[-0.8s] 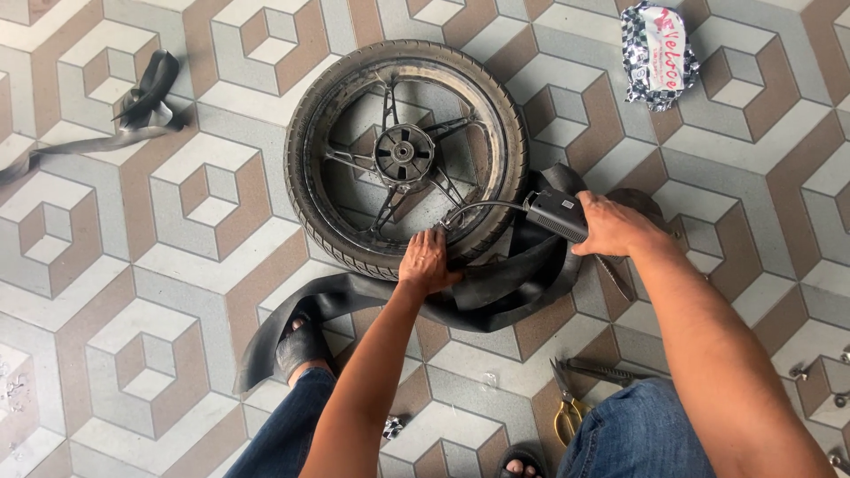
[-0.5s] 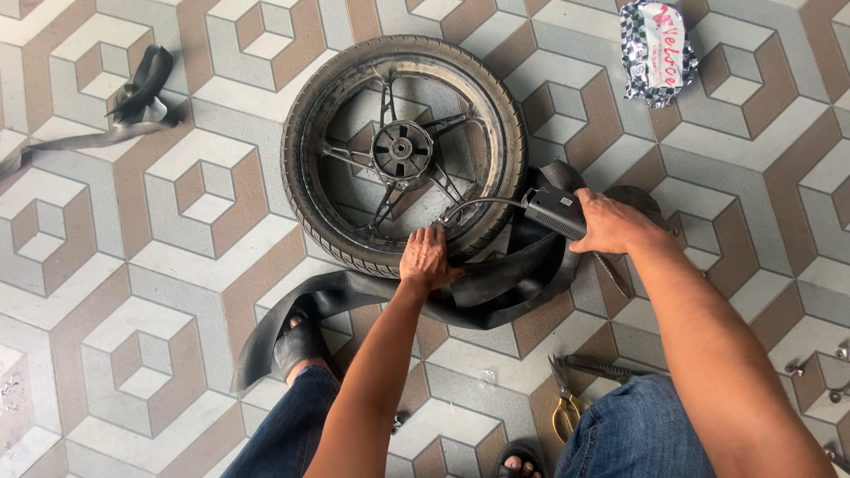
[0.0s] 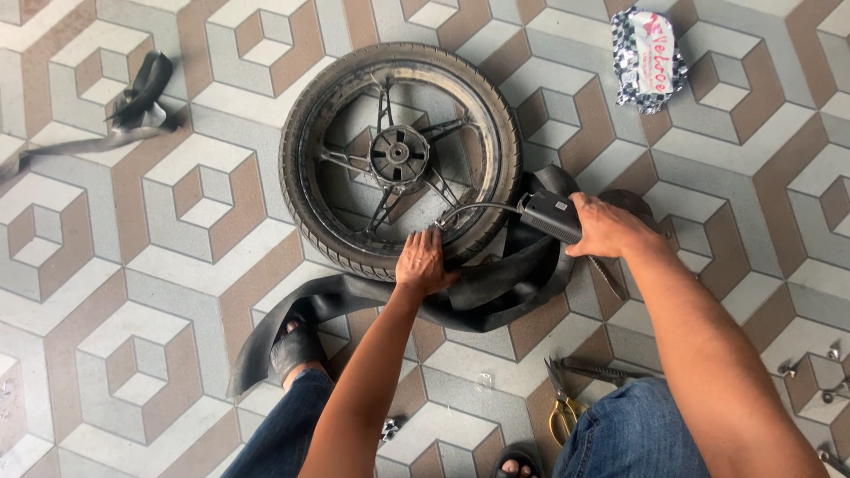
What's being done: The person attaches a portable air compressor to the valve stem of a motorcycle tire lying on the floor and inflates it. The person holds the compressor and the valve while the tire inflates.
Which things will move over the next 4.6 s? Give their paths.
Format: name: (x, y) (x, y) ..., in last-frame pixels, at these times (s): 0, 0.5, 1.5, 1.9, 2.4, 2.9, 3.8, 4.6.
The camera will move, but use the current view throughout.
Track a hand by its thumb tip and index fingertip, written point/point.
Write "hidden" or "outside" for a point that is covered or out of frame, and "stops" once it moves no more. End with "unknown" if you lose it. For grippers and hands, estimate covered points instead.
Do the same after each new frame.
black portable air compressor with hose: (551, 218) (551, 218) (555, 221) (556, 218) (554, 218) (554, 220) (548, 216) (624, 202)
left hand: (457, 279)/(434, 232) (486, 205)/(485, 194) (539, 209)/(521, 210) (542, 208)/(520, 198) (447, 207)/(437, 211) (429, 205)/(425, 214) (442, 208)/(422, 194) (453, 239)/(436, 252)
right hand: (569, 250)/(577, 200) (569, 254)/(576, 199) (572, 257)/(578, 202) (568, 255)/(578, 204) (570, 254)/(579, 202) (571, 255)/(579, 202) (559, 247)/(575, 200) (607, 233)/(635, 198)

